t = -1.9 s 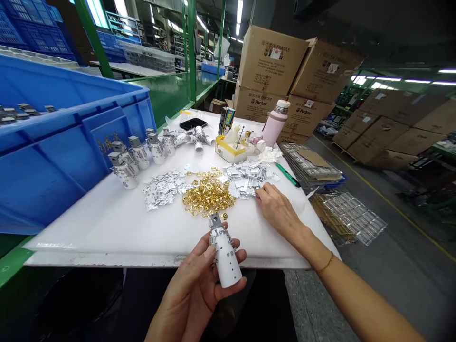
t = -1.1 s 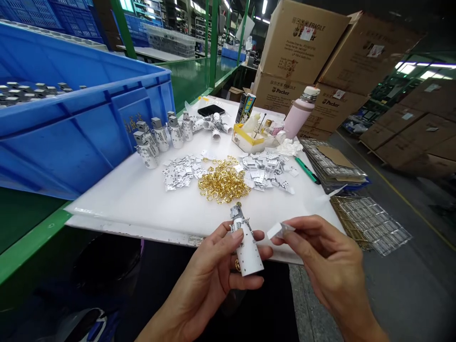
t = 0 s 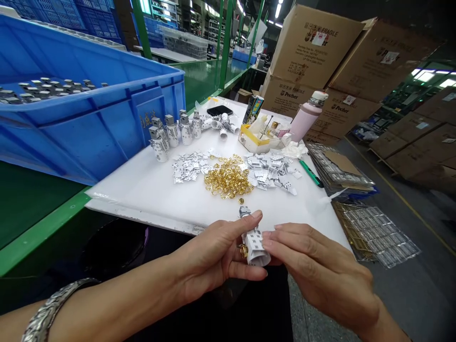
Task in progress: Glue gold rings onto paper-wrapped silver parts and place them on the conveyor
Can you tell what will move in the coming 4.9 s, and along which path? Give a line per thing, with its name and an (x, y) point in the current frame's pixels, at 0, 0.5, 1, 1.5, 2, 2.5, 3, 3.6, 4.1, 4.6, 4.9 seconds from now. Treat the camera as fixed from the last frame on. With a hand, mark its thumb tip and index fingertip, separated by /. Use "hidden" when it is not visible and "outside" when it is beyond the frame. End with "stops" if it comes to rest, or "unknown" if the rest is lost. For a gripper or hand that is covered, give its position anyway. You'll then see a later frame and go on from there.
white tapered cylindrical part with grey top: (252, 239) (253, 239) (249, 234) (228, 212) (202, 207) (211, 202) (237, 213) (243, 219) stops
small white panel with grey squares: (256, 243) (256, 242) (251, 239) (231, 226) (205, 219) (216, 216) hidden hidden hidden hidden hidden
small white panel with grey squares: hidden hidden hidden hidden (216, 153) (246, 187) (264, 211) (251, 221) (249, 222) (246, 224) (244, 227)
left hand: (262, 213)/(276, 229) (263, 212)/(278, 231) (259, 212)/(270, 231) (228, 218)/(224, 198) (201, 213)/(198, 196) (212, 209)/(212, 193) (235, 221)/(238, 207) (239, 223)/(245, 214) (239, 224)/(243, 215) stops
right hand: (286, 256)/(261, 248) (286, 255)/(261, 249) (290, 263)/(258, 254) (242, 182)/(231, 184) (212, 150)/(217, 150) (244, 187)/(248, 194) (274, 220)/(262, 210) (268, 233)/(254, 219) (266, 237)/(253, 219) (270, 247)/(249, 225) (266, 251)/(245, 230)

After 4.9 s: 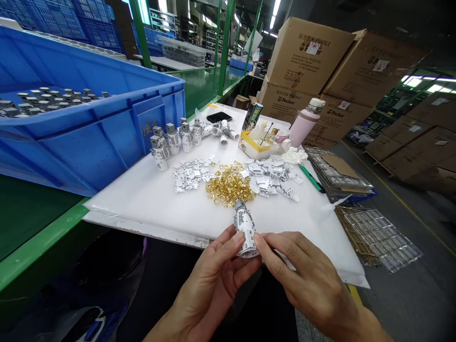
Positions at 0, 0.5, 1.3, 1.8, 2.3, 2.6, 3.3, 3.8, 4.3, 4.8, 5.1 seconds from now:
white tapered cylindrical part with grey top: (246, 231) (250, 234) (256, 234) (260, 231) (263, 226) (260, 223) (260, 224) (273, 231) (271, 235) (264, 232) (260, 230)
small white panel with grey squares: (251, 239) (257, 250) (257, 257) (260, 254) (256, 244) (251, 242) (250, 238) (262, 248) (253, 238) (251, 245) (247, 241)
left hand: (244, 234)/(247, 223) (250, 240)/(256, 221) (250, 245)/(247, 224) (249, 242)/(243, 241) (250, 243)/(251, 235) (245, 235)/(249, 234) (246, 232)/(246, 242) (257, 238)/(258, 242) (258, 242)/(257, 232) (248, 237)/(250, 231) (243, 236)/(245, 229)
right hand: (275, 265)/(252, 243) (264, 253)/(264, 232) (258, 254)/(256, 238) (259, 249)/(262, 234) (259, 247)/(267, 228) (260, 252)/(265, 226) (269, 258)/(273, 228) (266, 255)/(268, 229) (269, 256)/(266, 229) (267, 245)/(261, 232) (262, 241)/(259, 233)

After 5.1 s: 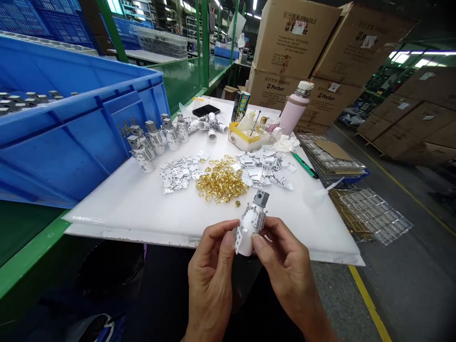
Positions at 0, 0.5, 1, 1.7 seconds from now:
white tapered cylindrical part with grey top: (252, 225) (251, 202) (276, 203) (289, 247)
small white panel with grey squares: (239, 238) (238, 213) hidden hidden
left hand: (234, 233)/(237, 225) (236, 210)/(240, 208) (273, 216)/(269, 209) (271, 226)/(286, 218)
right hand: (254, 237)/(251, 228) (251, 214)/(251, 209) (276, 210)/(272, 211) (303, 241)/(277, 247)

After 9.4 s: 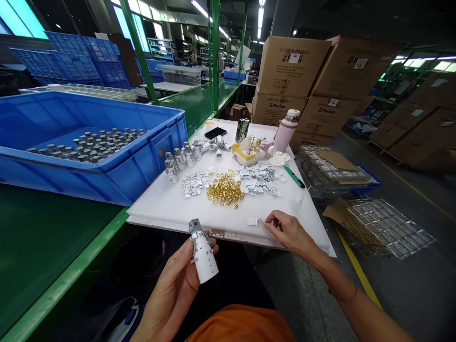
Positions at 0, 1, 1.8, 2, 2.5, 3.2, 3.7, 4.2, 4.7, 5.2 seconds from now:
white tapered cylindrical part with grey top: (202, 253) (237, 261) (229, 225) (228, 219) (228, 220) (237, 226) (242, 233) (242, 235) (240, 234) (235, 229)
small white panel with grey squares: (261, 222) (254, 257) (267, 209) (270, 207) (267, 216) (241, 217) (236, 225) (233, 228) stops
left hand: (198, 241)/(207, 234) (232, 247)/(242, 238) (224, 212)/(233, 210) (225, 207)/(232, 206) (224, 209)/(232, 209) (233, 211)/(244, 214) (238, 212)/(250, 222) (239, 214)/(247, 225) (238, 213)/(245, 224) (232, 214)/(241, 221)
right hand: (267, 223)/(269, 227) (261, 254)/(266, 260) (272, 209)/(273, 209) (277, 208)/(272, 211) (275, 219)/(271, 220) (252, 226)/(244, 216) (248, 228)/(236, 226) (249, 228)/(231, 227) (251, 231)/(228, 229) (256, 232)/(229, 231)

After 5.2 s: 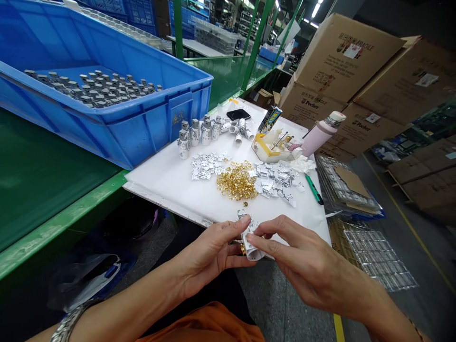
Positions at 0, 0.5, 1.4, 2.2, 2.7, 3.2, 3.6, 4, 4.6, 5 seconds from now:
white tapered cylindrical part with grey top: (250, 238) (232, 220) (231, 226) (231, 228) (233, 230) (228, 229) (228, 228) (230, 228) (235, 231) (237, 231)
small white panel with grey squares: (251, 239) (233, 228) (232, 233) (232, 235) (235, 236) (229, 235) (230, 235) (231, 235) (235, 237) (237, 238)
small white panel with grey squares: (261, 225) (261, 225) (258, 225) (262, 227) (262, 225) (266, 216) (261, 214) (262, 214) (248, 233) (250, 234)
left hand: (251, 220)/(258, 230) (238, 230)/(239, 214) (234, 233)/(236, 218) (233, 235)/(235, 220) (237, 237)/(238, 222) (231, 236)/(233, 221) (232, 236)/(233, 220) (234, 236)/(234, 220) (236, 239)/(242, 222) (237, 239)/(243, 221)
right hand: (280, 254)/(246, 243) (279, 217)/(270, 215) (263, 229)/(259, 220) (269, 224)/(268, 225) (260, 225)/(264, 225) (266, 217)/(268, 215) (264, 213)/(265, 217) (263, 218)/(264, 215) (253, 239)/(248, 234) (253, 241)/(246, 232)

